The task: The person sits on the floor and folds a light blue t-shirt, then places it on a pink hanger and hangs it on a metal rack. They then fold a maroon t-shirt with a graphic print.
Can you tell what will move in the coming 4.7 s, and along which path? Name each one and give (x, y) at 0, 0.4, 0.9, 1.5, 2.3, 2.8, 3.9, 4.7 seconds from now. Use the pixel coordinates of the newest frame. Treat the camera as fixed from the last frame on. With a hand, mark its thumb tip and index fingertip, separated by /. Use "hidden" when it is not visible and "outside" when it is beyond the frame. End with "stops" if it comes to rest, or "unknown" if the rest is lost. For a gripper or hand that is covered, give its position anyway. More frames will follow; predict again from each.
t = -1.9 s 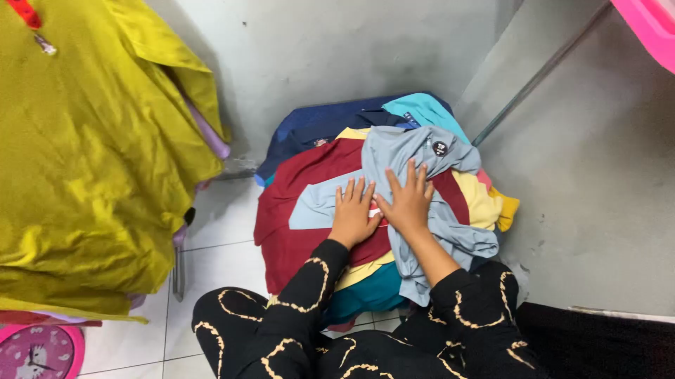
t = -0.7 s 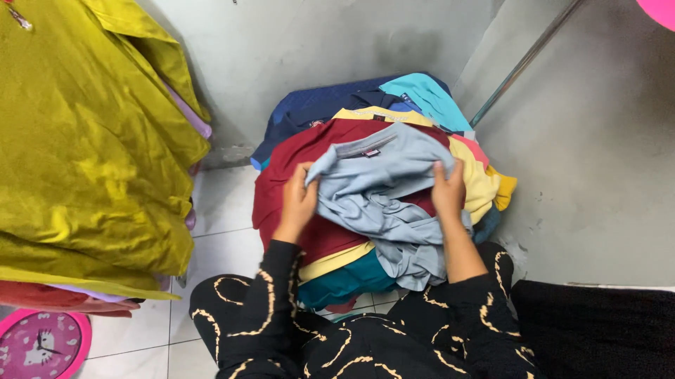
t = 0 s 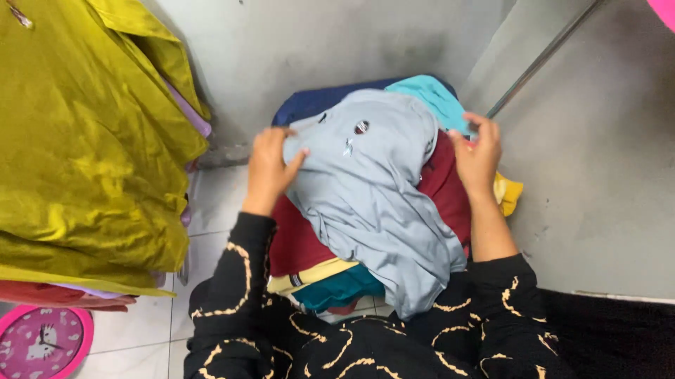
light blue t-shirt: (374, 189) (373, 191) (380, 197) (404, 237) (387, 243) (382, 230) stops
left hand: (305, 154)/(294, 135) (352, 230)/(357, 210) (332, 213)/(333, 209) (321, 225)/(319, 211) (281, 218)/(277, 215) (290, 179)/(283, 165) (376, 230)/(350, 194) (363, 220)/(332, 189)
right hand: (448, 133)/(464, 117) (405, 178)/(415, 172) (460, 156)/(451, 153) (503, 182)/(535, 177) (449, 160)/(455, 153) (439, 147)/(445, 127) (360, 211)/(376, 181) (369, 204)/(387, 171)

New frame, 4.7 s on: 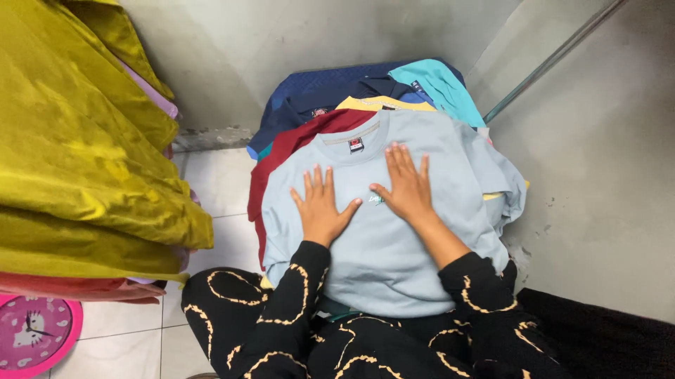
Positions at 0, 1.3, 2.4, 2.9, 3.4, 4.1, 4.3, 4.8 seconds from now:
left hand: (361, 202)/(330, 168) (348, 197)/(317, 169) (349, 132)/(344, 136) (344, 141)/(328, 142) (344, 145)/(331, 140) (326, 102)/(322, 111) (322, 112)/(313, 104) (297, 167)/(286, 157)
right hand: (367, 185)/(387, 151) (386, 179)/(410, 140) (393, 171)/(404, 144) (394, 171)/(405, 144) (396, 168)/(406, 143) (395, 167)/(404, 144) (394, 168)/(403, 144) (408, 138)/(411, 136)

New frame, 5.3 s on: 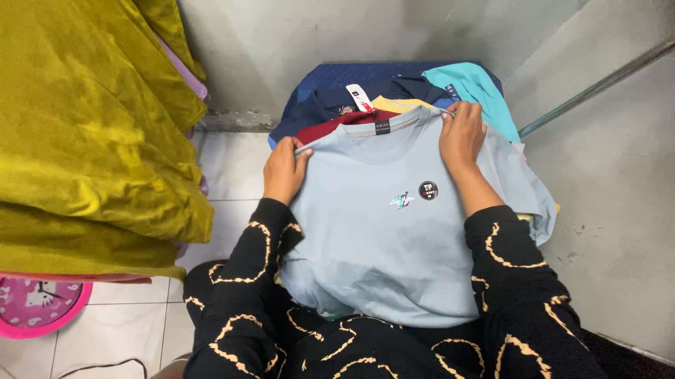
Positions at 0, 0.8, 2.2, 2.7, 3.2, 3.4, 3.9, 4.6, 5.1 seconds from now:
light blue t-shirt: (395, 216) (386, 213) (398, 230) stops
left hand: (310, 153)/(299, 149) (279, 168)/(285, 159) (371, 227)/(350, 186) (359, 268)/(339, 225) (360, 192)/(338, 161) (356, 192)/(337, 162) (365, 235)/(343, 192) (393, 204)/(373, 164) (387, 244)/(367, 199)
right hand: (443, 116)/(451, 111) (436, 115)/(445, 115) (357, 207)/(363, 177) (371, 257)/(374, 226) (336, 196)/(331, 169) (332, 199)/(332, 170) (341, 226)/(343, 192) (422, 169)/(437, 137) (393, 237)/(414, 188)

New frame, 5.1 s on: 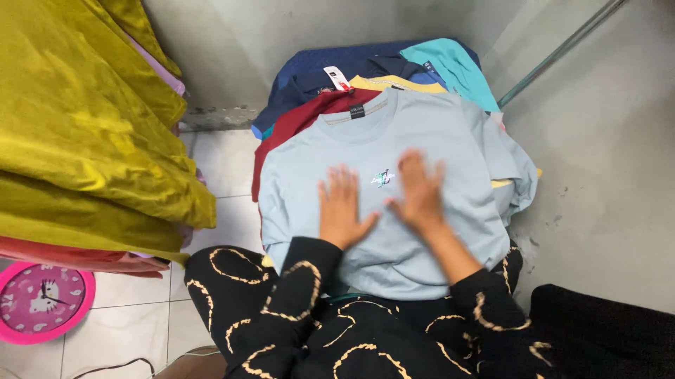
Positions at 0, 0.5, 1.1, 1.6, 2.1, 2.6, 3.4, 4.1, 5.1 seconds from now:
light blue t-shirt: (385, 193) (385, 193) (385, 193) (385, 193) (385, 193) (385, 189) (360, 210) (362, 219) (373, 174)
left hand: (378, 214)/(356, 173) (363, 238)/(343, 197) (355, 206)/(329, 169) (364, 186)/(340, 149) (338, 169)/(305, 142) (345, 160)/(319, 136) (333, 181)/(333, 161) (336, 224)/(347, 179) (310, 166)/(305, 162)
right hand: (382, 204)/(399, 158) (407, 213)/(430, 173) (419, 178)/(445, 137) (396, 166)/(400, 125) (415, 136)/(431, 108) (444, 109)/(455, 92) (331, 224)/(327, 212) (384, 184)/(379, 173) (464, 123)/(475, 131)

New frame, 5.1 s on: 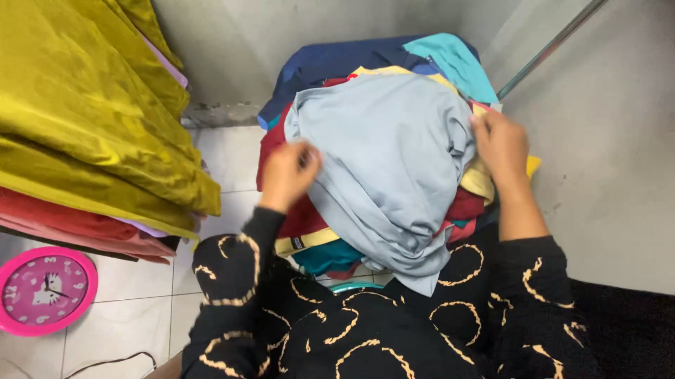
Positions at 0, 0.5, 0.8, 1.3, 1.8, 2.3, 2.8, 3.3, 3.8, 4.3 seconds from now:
light blue t-shirt: (382, 168) (378, 171) (380, 168) (375, 170) (386, 173) (384, 185) (384, 194) (385, 190) stops
left hand: (319, 160)/(314, 156) (323, 209)/(324, 209) (258, 191)/(262, 185) (328, 201)/(321, 206) (300, 209)/(283, 204) (300, 185)/(298, 171) (299, 145)/(299, 136) (348, 161)/(343, 141) (331, 169)/(311, 146) (380, 191)/(358, 154)
right hand: (473, 120)/(483, 129) (481, 152)/(491, 144) (535, 115)/(546, 106) (454, 152)/(464, 150) (490, 156)/(506, 153) (473, 144)/(481, 131) (455, 107)/(458, 102) (421, 122)/(426, 107) (435, 130)/(455, 109) (357, 185)/(370, 150)

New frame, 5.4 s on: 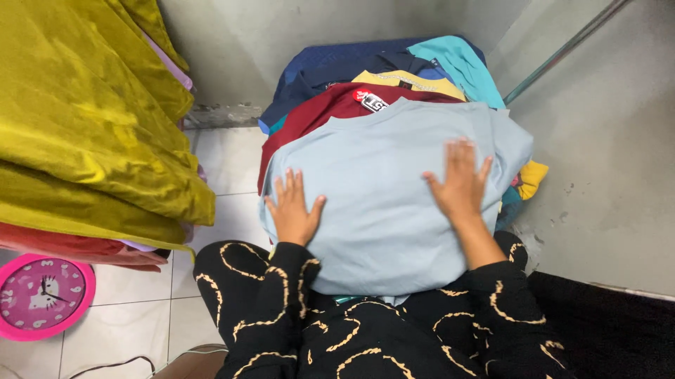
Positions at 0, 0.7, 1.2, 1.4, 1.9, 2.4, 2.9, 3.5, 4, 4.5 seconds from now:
light blue t-shirt: (390, 195) (390, 195) (390, 195) (390, 195) (390, 195) (390, 195) (384, 200) (392, 221) (389, 221) (379, 199)
left hand: (326, 198)/(300, 172) (336, 171)/(313, 146) (381, 210)/(363, 171) (382, 227)/(363, 180) (332, 234)/(307, 201) (353, 185)/(344, 153) (291, 153)/(285, 144) (291, 237)/(297, 228) (307, 193)/(301, 190) (299, 133)/(290, 113)
right hand: (422, 173)/(448, 142) (392, 156)/(409, 121) (369, 177)/(392, 140) (363, 205)/(375, 168) (436, 184)/(467, 159) (376, 162)/(383, 134) (443, 120)/(441, 108) (502, 207)/(493, 193) (463, 156)/(462, 150) (466, 102)/(475, 93)

